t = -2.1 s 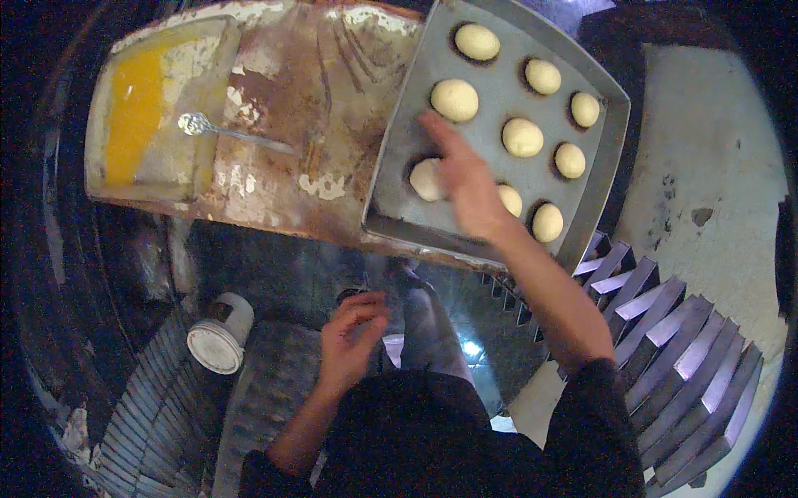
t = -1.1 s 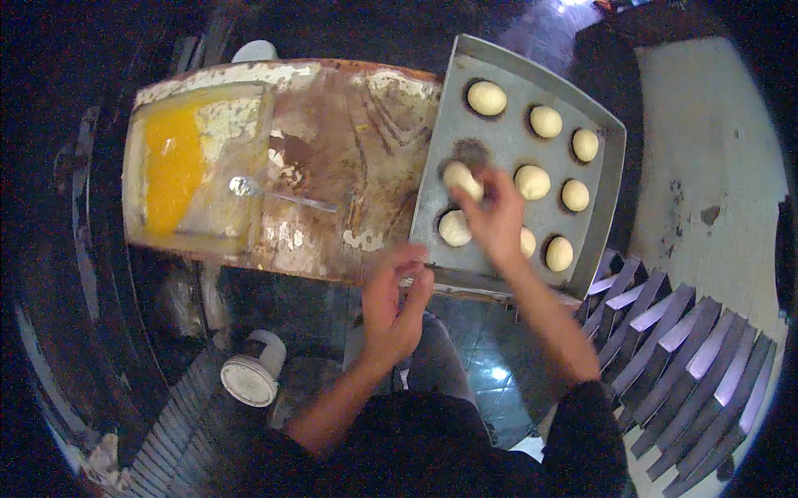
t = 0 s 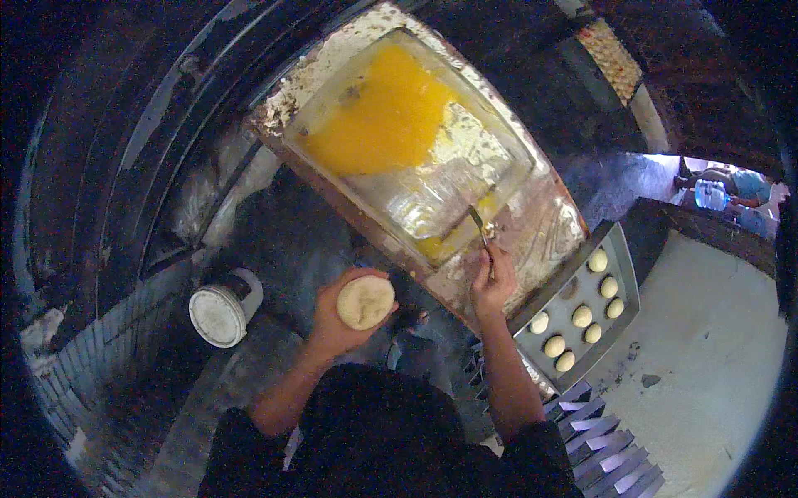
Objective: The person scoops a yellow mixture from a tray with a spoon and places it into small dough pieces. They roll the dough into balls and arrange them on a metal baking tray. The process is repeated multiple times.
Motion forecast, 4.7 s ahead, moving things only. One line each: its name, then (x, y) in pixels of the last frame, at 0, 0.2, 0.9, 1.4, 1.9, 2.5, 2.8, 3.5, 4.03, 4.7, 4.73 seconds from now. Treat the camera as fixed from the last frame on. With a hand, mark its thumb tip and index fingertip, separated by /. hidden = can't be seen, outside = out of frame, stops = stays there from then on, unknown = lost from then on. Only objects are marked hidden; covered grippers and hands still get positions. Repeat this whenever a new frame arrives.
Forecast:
metal spoon: (479, 224) (451, 204) (385, 224) (411, 260) (488, 252) stops
pale dough ball: (365, 303) (326, 262) (328, 239) (355, 251) (452, 352) (564, 492) outside outside outside (548, 459) (546, 449)
left hand: (390, 309)/(379, 274) (346, 279)/(340, 237) (361, 258)/(346, 217) (380, 260)/(378, 219) (477, 364)/(493, 337) (566, 486)/(603, 483) outside outside outside (553, 469)/(581, 433) (552, 458)/(576, 423)
right hand: (482, 255)/(487, 244) (461, 232)/(454, 213) (418, 243)/(413, 232) (447, 266)/(443, 262) (503, 348)/(507, 325) (562, 497)/(583, 497) outside outside outside (565, 457)/(563, 451) (565, 446)/(562, 439)

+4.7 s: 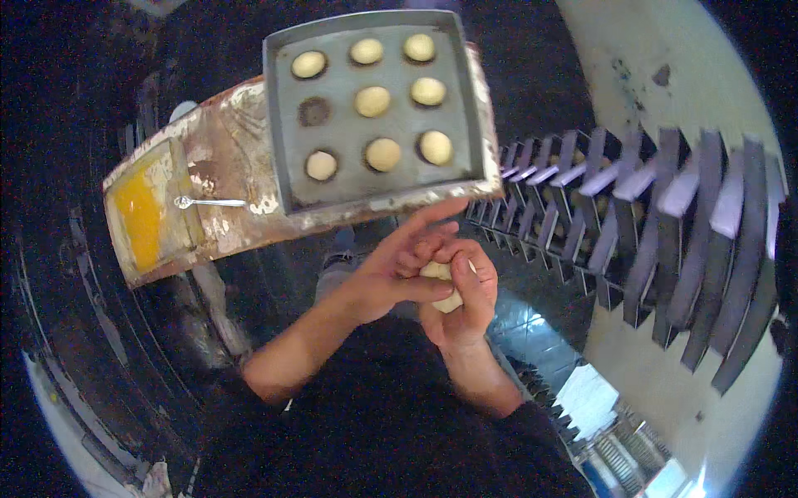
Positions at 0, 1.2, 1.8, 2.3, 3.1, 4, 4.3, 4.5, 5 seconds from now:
metal spoon: (208, 202) (208, 202) (208, 202) (167, 215) (177, 216) (155, 267) (169, 265) (168, 270) (209, 206)
pale dough ball: (440, 285) (313, 114) stops
pale dough ball: (308, 63) (315, 203) (244, 274) (172, 301) (167, 312) (154, 297) (145, 291) (145, 293) (145, 308)
left hand: (449, 295)/(451, 206) (298, 188)/(297, 185) (251, 273)/(223, 248) (175, 299)/(157, 283) (167, 301)/(151, 294) (151, 292)/(139, 283) (136, 288)/(126, 276) (136, 286)/(122, 275) (143, 302)/(124, 287)
right hand: (461, 257)/(439, 252) (302, 201)/(309, 202) (253, 226)/(259, 202) (177, 211)/(163, 214) (185, 222)/(175, 222) (155, 269)/(153, 267) (172, 261)/(160, 263) (170, 259)/(158, 262) (174, 256)/(172, 245)

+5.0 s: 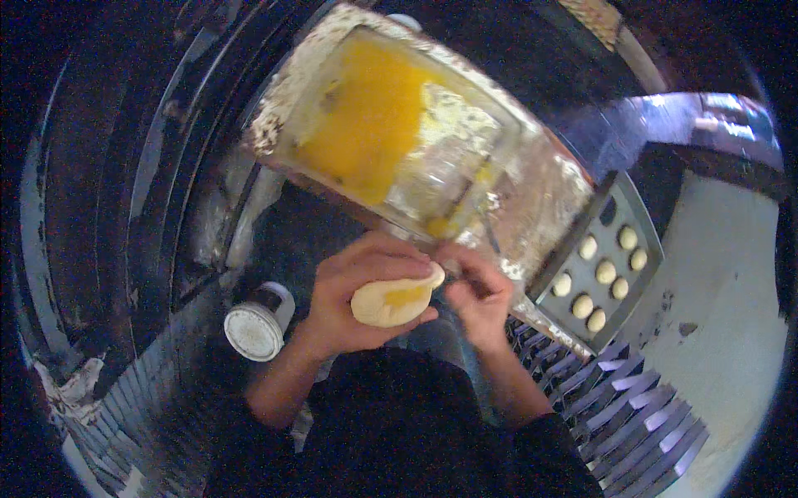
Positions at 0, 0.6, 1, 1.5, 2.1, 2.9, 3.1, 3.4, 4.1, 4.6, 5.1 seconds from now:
pale dough ball: (393, 300) (588, 452) outside outside outside outside outside (618, 493) (623, 472) (622, 407) (610, 292)
left hand: (426, 308)/(428, 271) (590, 446)/(631, 434) (560, 485)/(605, 486) outside outside outside outside (610, 492)/(617, 495) (618, 475)/(662, 442) (621, 423)/(638, 375) (605, 308)/(600, 280)
right hand: (466, 266)/(471, 252) (584, 449)/(604, 450) outside outside outside outside/(619, 494) outside/(625, 491) (628, 495)/(639, 479) (633, 472)/(633, 466) (635, 399)/(629, 397) (618, 279)/(610, 274)

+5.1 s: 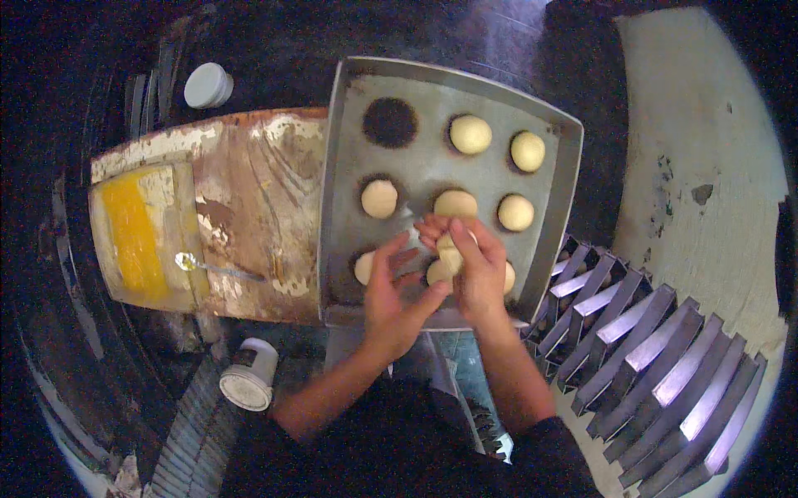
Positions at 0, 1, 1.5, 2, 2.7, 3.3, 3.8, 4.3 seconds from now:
metal spoon: (217, 268) (217, 268) (217, 268) (217, 268) (229, 277) (160, 298) (126, 337) (152, 337)
pale dough ball: (453, 248) (380, 123) (388, 121) stops
pale dough ball: (470, 133) (470, 133) (470, 133) (405, 321) (242, 367) (161, 354) (146, 338) (145, 348)
left hand: (442, 284)/(417, 240) (392, 220)/(383, 189) (370, 242)/(357, 206) (396, 311)/(388, 306) (249, 378)/(220, 350) (168, 355)/(147, 334) (141, 346)/(128, 324) (142, 349)/(124, 332)
right hand: (456, 220)/(441, 218) (381, 142)/(376, 104) (407, 121)/(411, 87) (409, 323)/(410, 311) (266, 290)/(266, 276) (186, 294)/(175, 290) (147, 335)/(137, 333) (173, 332)/(161, 336)

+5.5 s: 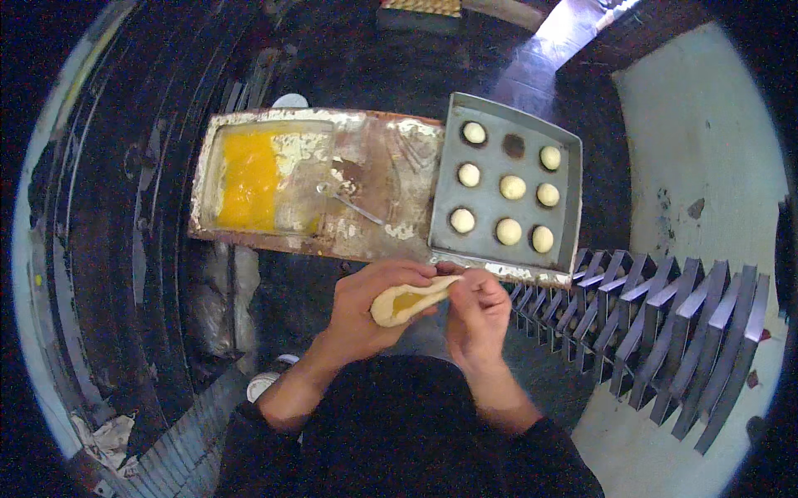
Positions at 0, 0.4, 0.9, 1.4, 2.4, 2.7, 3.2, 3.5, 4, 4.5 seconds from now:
pale dough ball: (407, 301) (455, 356) (345, 407) (359, 449) (629, 432) (645, 413) (651, 368) (655, 351) (595, 269) (510, 147)
left hand: (429, 311)/(428, 279) (474, 343)/(508, 310) (376, 403)/(393, 372) (388, 435)/(423, 428) (620, 459)/(671, 399) (621, 409)/(644, 402) (645, 387)/(680, 348) (643, 377)/(668, 308) (596, 276)/(589, 242) (499, 219)/(488, 204)
right hand: (444, 294)/(447, 284) (458, 394)/(477, 380) (339, 436)/(340, 438) (355, 458)/(373, 460) (642, 432)/(649, 404) (653, 422)/(660, 394) (660, 373)/(653, 352) (667, 347)/(658, 339) (603, 260)/(589, 257) (499, 152)/(501, 134)

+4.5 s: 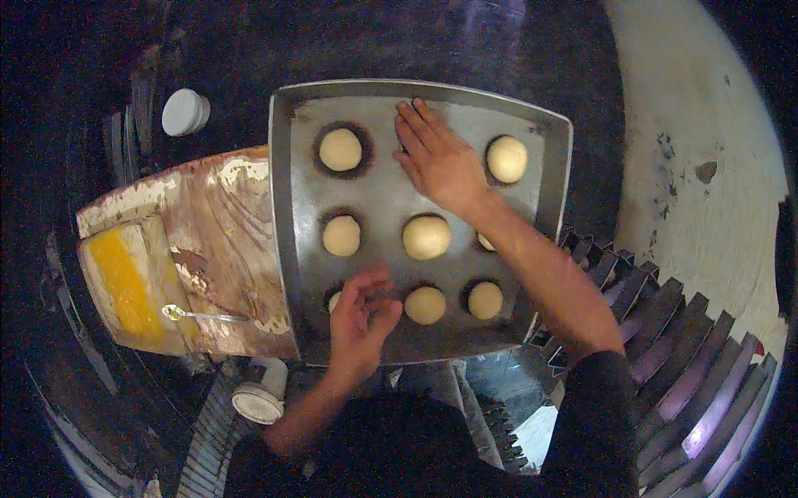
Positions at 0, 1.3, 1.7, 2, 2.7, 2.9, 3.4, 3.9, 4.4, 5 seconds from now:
metal spoon: (203, 315) (203, 315) (203, 315) (203, 315) (203, 315) (213, 319) (160, 337) (150, 352) (152, 388) (145, 390)
pale dough ball: (506, 159) (506, 159) (504, 159) (440, 255) (297, 432) (236, 419) (163, 397) (157, 384) (142, 400) (174, 439)
left hand: (398, 308)/(382, 275) (402, 167)/(385, 144) (377, 266)/(375, 261) (400, 291)/(392, 279) (316, 446)/(284, 420) (247, 430)/(215, 405) (170, 398)/(147, 382) (160, 386)/(147, 372) (142, 398)/(124, 386) (183, 448)/(159, 436)
right hand: (402, 160)/(403, 123) (407, 163)/(402, 129) (475, 154)/(490, 131) (460, 262)/(470, 246) (314, 395)/(323, 375) (244, 319)/(235, 302) (186, 336)/(170, 330) (163, 350)/(159, 347) (160, 382)/(152, 385) (178, 437)/(173, 424)

